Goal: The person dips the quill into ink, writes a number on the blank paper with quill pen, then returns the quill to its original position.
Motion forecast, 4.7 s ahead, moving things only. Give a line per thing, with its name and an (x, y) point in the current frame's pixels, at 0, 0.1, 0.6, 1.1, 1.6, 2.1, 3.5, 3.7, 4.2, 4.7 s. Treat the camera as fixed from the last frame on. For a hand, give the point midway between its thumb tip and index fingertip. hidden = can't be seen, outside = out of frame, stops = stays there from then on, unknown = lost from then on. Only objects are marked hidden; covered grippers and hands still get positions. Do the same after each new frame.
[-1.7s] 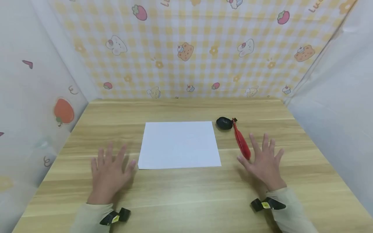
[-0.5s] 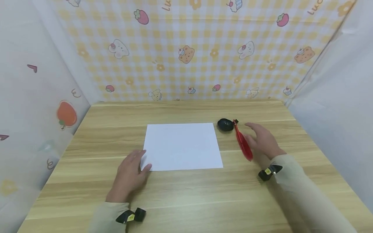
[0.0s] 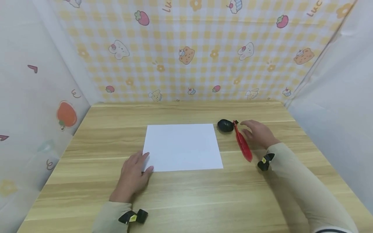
red feather quill pen: (242, 142) (242, 142) (242, 142) (242, 142) (242, 142) (243, 143) (241, 141) (241, 141) (238, 137) (237, 132)

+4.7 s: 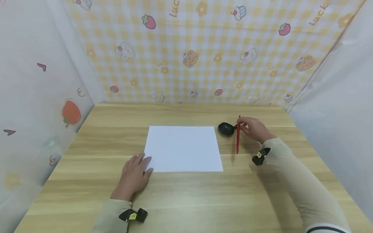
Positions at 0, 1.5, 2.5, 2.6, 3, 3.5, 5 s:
red feather quill pen: (238, 135) (237, 133) (237, 131) (237, 131) (238, 130) (236, 130) (247, 118)
right hand: (237, 125) (236, 124) (232, 122) (231, 122) (229, 122) (225, 123) (226, 119)

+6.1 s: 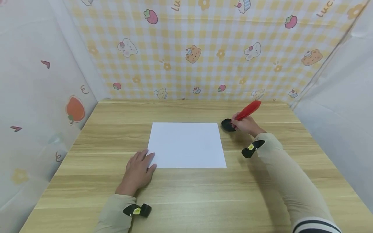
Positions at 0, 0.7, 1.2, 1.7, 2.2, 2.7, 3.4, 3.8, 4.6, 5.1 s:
red feather quill pen: (245, 113) (243, 113) (243, 113) (236, 111) (228, 112) (215, 114) (206, 116) (203, 116) (200, 115) (198, 116)
right hand: (231, 120) (230, 122) (229, 120) (221, 118) (211, 118) (198, 120) (190, 121) (188, 122) (184, 121) (183, 121)

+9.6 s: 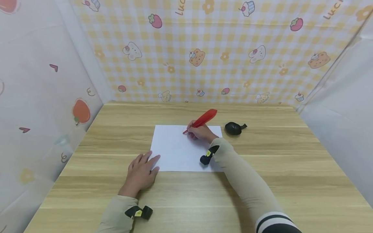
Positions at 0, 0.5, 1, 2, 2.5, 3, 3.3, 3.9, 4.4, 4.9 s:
red feather quill pen: (201, 121) (200, 121) (200, 123) (201, 126) (201, 128) (202, 129) (202, 129) (203, 131) (203, 132) (204, 134)
right hand: (185, 129) (185, 131) (185, 132) (186, 136) (186, 138) (186, 140) (186, 141) (187, 142) (187, 144) (188, 146)

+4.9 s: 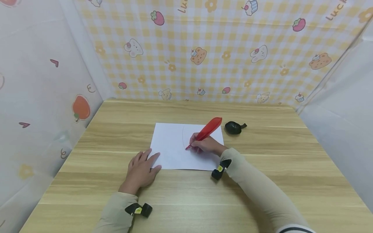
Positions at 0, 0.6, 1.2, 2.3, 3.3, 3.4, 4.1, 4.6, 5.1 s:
red feather quill pen: (205, 133) (205, 135) (206, 137) (209, 141) (213, 138) (214, 137) (214, 133) (214, 130) (213, 128)
right hand: (189, 145) (190, 148) (191, 151) (195, 157) (200, 153) (200, 153) (201, 148) (200, 144) (199, 141)

